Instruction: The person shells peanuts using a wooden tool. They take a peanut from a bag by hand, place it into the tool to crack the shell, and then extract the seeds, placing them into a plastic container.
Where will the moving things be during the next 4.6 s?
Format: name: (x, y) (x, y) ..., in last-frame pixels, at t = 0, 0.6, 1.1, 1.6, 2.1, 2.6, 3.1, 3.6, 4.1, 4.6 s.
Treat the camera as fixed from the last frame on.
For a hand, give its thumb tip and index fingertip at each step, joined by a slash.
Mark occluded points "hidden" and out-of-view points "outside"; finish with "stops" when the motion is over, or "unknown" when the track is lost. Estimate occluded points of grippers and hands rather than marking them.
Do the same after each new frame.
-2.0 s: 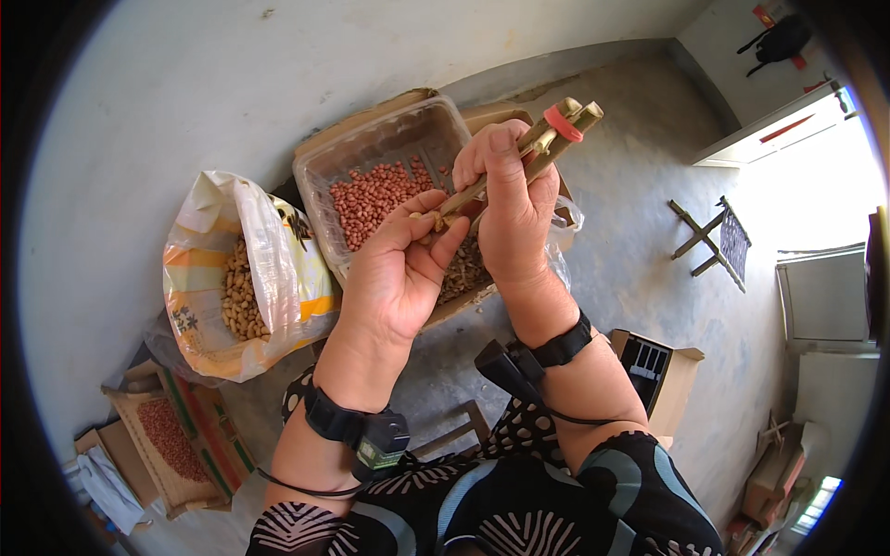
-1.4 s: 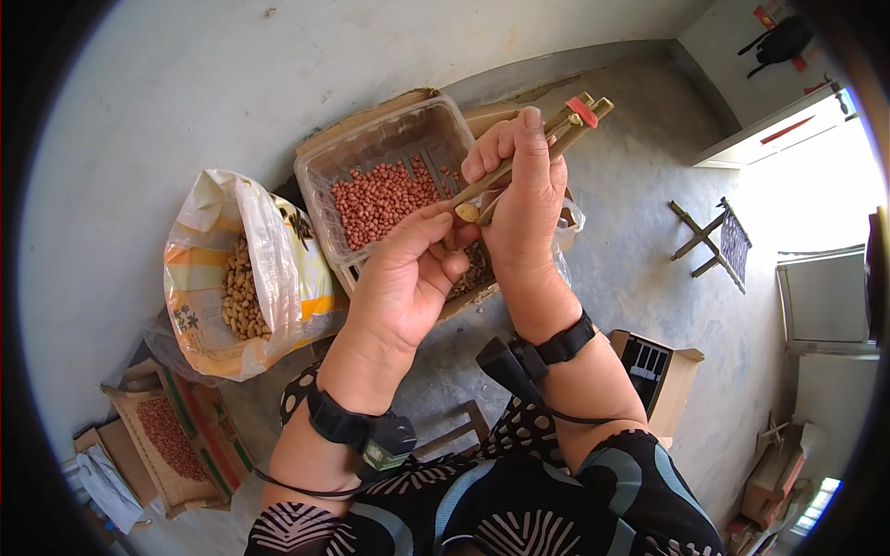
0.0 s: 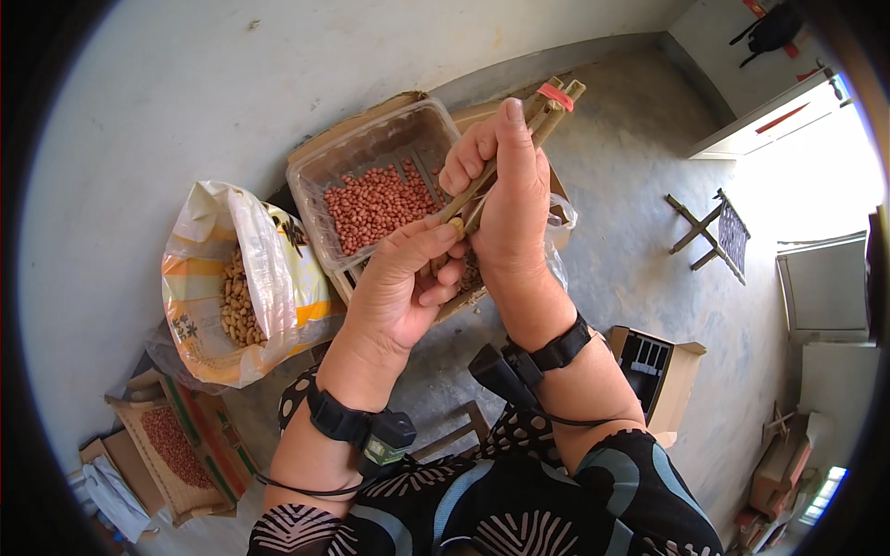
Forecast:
wooden stick peanut cracker with red band: (512, 150) (508, 151) (501, 149) (503, 151) (508, 152) (511, 148) (501, 154) (504, 160) (513, 153) (548, 137)
handful of peanuts in shells: (452, 231) (435, 235) (432, 238) (436, 239) (431, 234) (437, 261) (418, 245) (427, 252) (428, 259) (367, 232)
left hand: (445, 227)/(451, 228) (453, 235)/(449, 227) (454, 241)/(448, 227) (457, 243)/(450, 227) (445, 237)/(445, 218) (441, 220)/(446, 229) (454, 242)/(452, 222) (450, 240)/(453, 229) (441, 239)/(456, 223) (361, 189)/(384, 180)
right hand: (518, 102)/(494, 158) (499, 103)/(487, 160) (489, 104)/(487, 166) (482, 109)/(486, 168) (492, 106)/(485, 161) (475, 115)/(471, 170) (501, 104)/(485, 162) (520, 107)/(504, 153) (517, 100)/(501, 153) (552, 90)/(529, 140)

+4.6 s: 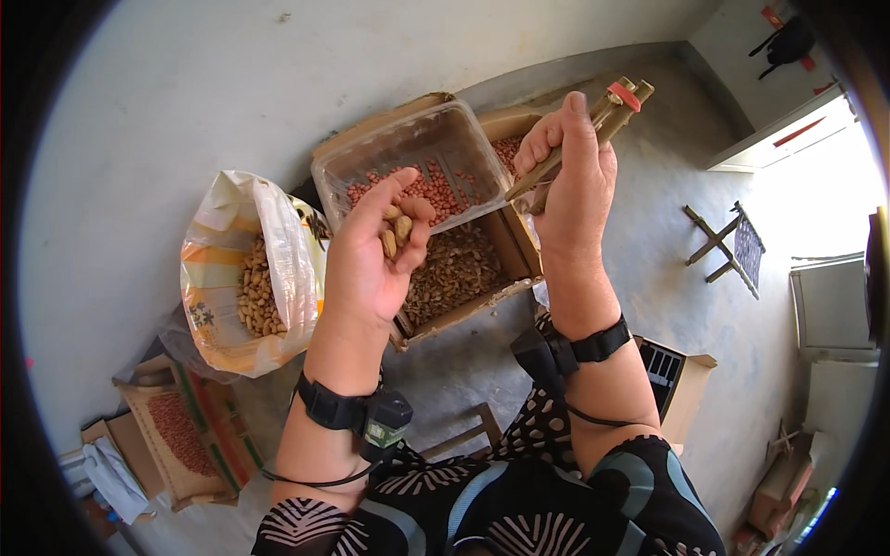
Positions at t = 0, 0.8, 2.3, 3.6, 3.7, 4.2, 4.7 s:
wooden stick peanut cracker with red band: (577, 143) (570, 144) (560, 154) stops
handful of peanuts in shells: (395, 228) (379, 203) (480, 227) (494, 231) stops
left hand: (391, 186)/(413, 178) (352, 170)/(384, 154) (469, 222)/(481, 208) (491, 238)/(475, 217) (493, 236)/(474, 215) (492, 236)/(471, 212) (498, 238)/(482, 217)
right hand: (582, 97)/(558, 145) (571, 100)/(545, 147) (553, 106)/(534, 159) (552, 106)/(538, 167) (553, 107)/(539, 164) (548, 107)/(536, 163) (545, 106)/(538, 167)

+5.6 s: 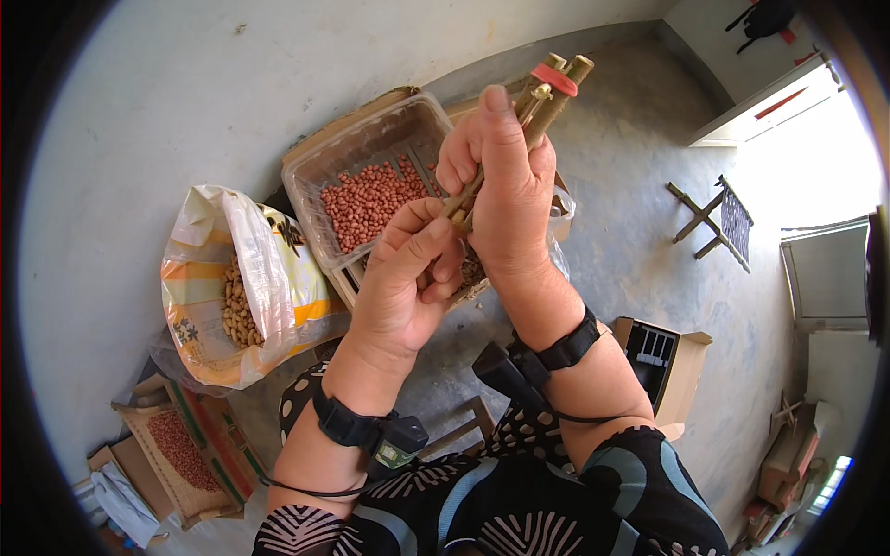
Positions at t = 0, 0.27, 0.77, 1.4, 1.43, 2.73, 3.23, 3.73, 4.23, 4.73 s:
wooden stick peanut cracker with red band: (520, 133) (507, 136) (502, 141) (502, 138) (503, 137) (509, 145) (508, 139) (506, 145) (513, 149) (523, 151)
handful of peanuts in shells: (434, 264) (427, 263) (438, 227) (447, 231) (447, 231) (446, 255) (419, 272) stops
left hand: (442, 220)/(441, 213) (437, 218)/(433, 214) (436, 227)/(423, 197) (440, 227)/(437, 197) (440, 228)/(438, 198) (451, 231)/(454, 230) (434, 227)/(449, 224) (426, 221)/(440, 224) (436, 235)/(451, 223) (430, 234)/(451, 219)
right hand: (495, 91)/(488, 155) (470, 100)/(469, 163) (489, 95)/(474, 154) (484, 92)/(478, 152) (483, 92)/(478, 152) (514, 88)/(501, 143) (488, 93)/(486, 153) (473, 103)/(462, 158) (466, 117)/(456, 167) unknown

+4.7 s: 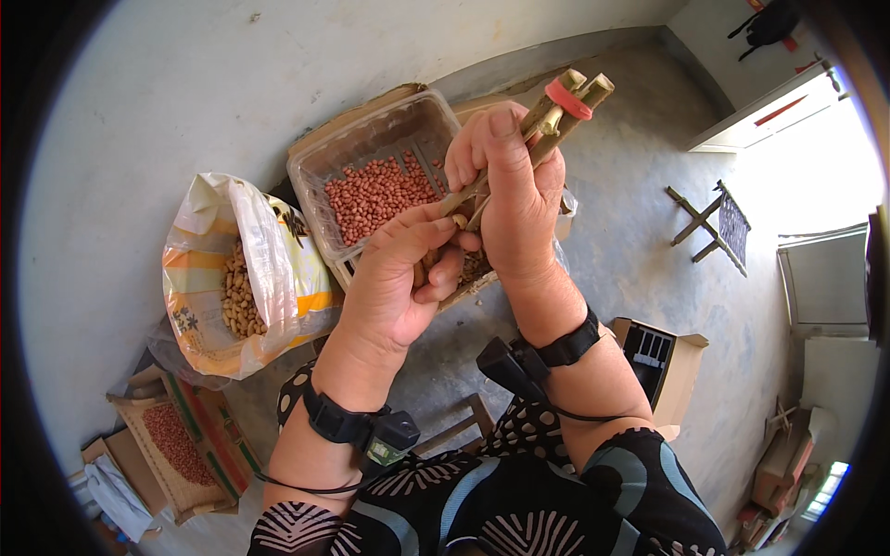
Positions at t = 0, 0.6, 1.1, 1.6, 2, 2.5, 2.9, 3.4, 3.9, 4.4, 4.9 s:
wooden stick peanut cracker with red band: (536, 143) (548, 145) (549, 120) (552, 112) (551, 121) (541, 120) (535, 132) (537, 144) (541, 135) (532, 136) (532, 131)
handful of peanuts in shells: (426, 263) (411, 264) (350, 214) (379, 214) (400, 223) (413, 216) (430, 218) (453, 219) (464, 210) stops
left hand: (441, 222)/(461, 208) (424, 215)/(449, 209) (341, 173)/(366, 166) (381, 173)/(402, 174) (397, 185)/(425, 183) (416, 202)/(433, 181) (416, 193)/(423, 204) (429, 201)/(434, 217) (437, 198)/(443, 206) (441, 200)/(448, 219) (447, 206)/(457, 207)

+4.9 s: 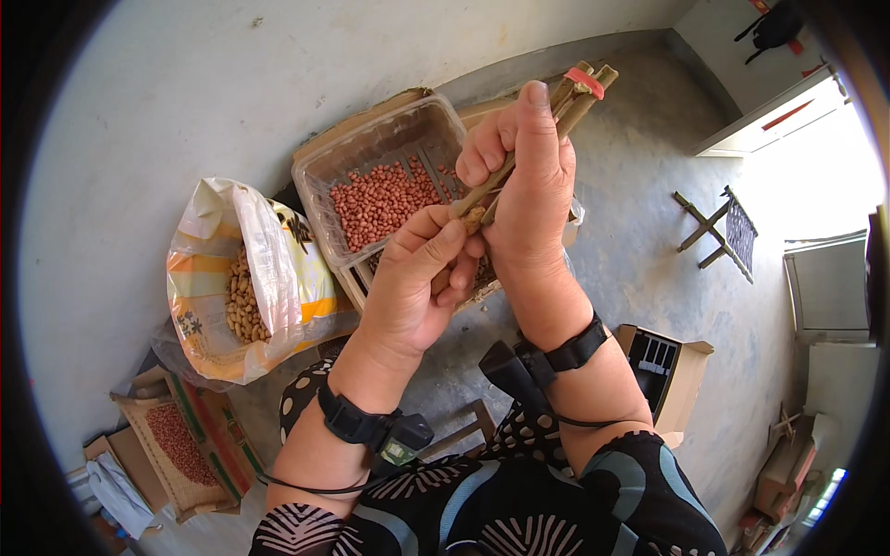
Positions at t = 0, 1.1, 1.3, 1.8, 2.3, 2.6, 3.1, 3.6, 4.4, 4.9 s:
wooden stick peanut cracker with red band: (535, 142) (529, 144) (534, 141) (511, 142) (522, 145) (523, 150) (538, 147) (565, 144) (580, 141) (574, 141)
handful of peanuts in shells: (471, 220) (468, 221) (474, 221) (434, 281) (434, 283) (436, 283) (438, 281) (374, 234) (394, 233) (406, 232)
left hand: (449, 218)/(459, 219) (452, 229)/(468, 211) (452, 223)/(470, 217) (452, 214)/(459, 231) (455, 234)/(464, 230) (456, 238)/(470, 226) (458, 237)/(470, 226) (385, 194)/(397, 172) (397, 210)/(405, 201) (397, 200)/(415, 199)
right hand: (538, 85)/(514, 147) (521, 90)/(506, 152) (517, 93)/(508, 156) (467, 114)/(466, 175) (506, 97)/(498, 157) (535, 93)/(517, 150) (535, 94)/(518, 153) (589, 92)/(556, 140) (604, 89)/(568, 136) (591, 87)/(558, 133)

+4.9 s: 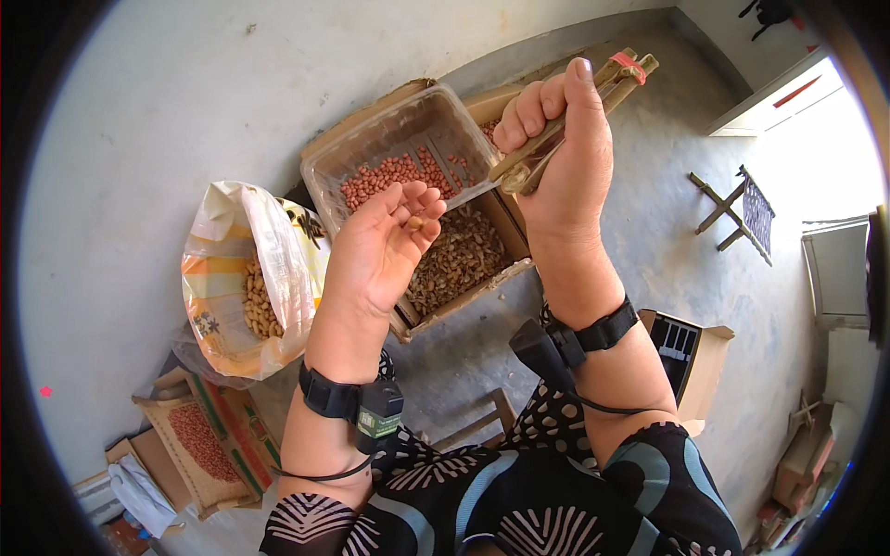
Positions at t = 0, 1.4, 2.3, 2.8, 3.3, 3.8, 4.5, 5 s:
wooden stick peanut cracker with red band: (573, 121) (546, 128) (537, 126) (527, 127) (530, 125) (516, 128) (486, 122) (494, 127)
handful of peanuts in shells: (413, 222) (479, 202) (487, 210) (474, 200) (484, 206) (463, 204) (461, 212) (466, 223)
left hand: (402, 191)/(420, 190) (468, 210)/(461, 176) (475, 213)/(464, 178) (461, 207)/(453, 172) (472, 216)/(463, 179) (454, 211)/(450, 177) (456, 206)/(457, 192) (455, 228)/(459, 202)
right hand: (586, 65)/(556, 114) (553, 72)/(526, 134) (528, 72)/(517, 137) (525, 74)/(506, 134) (513, 75)/(508, 139) (506, 78)/(491, 137) (447, 97)/(456, 160) (475, 83)/(476, 151)

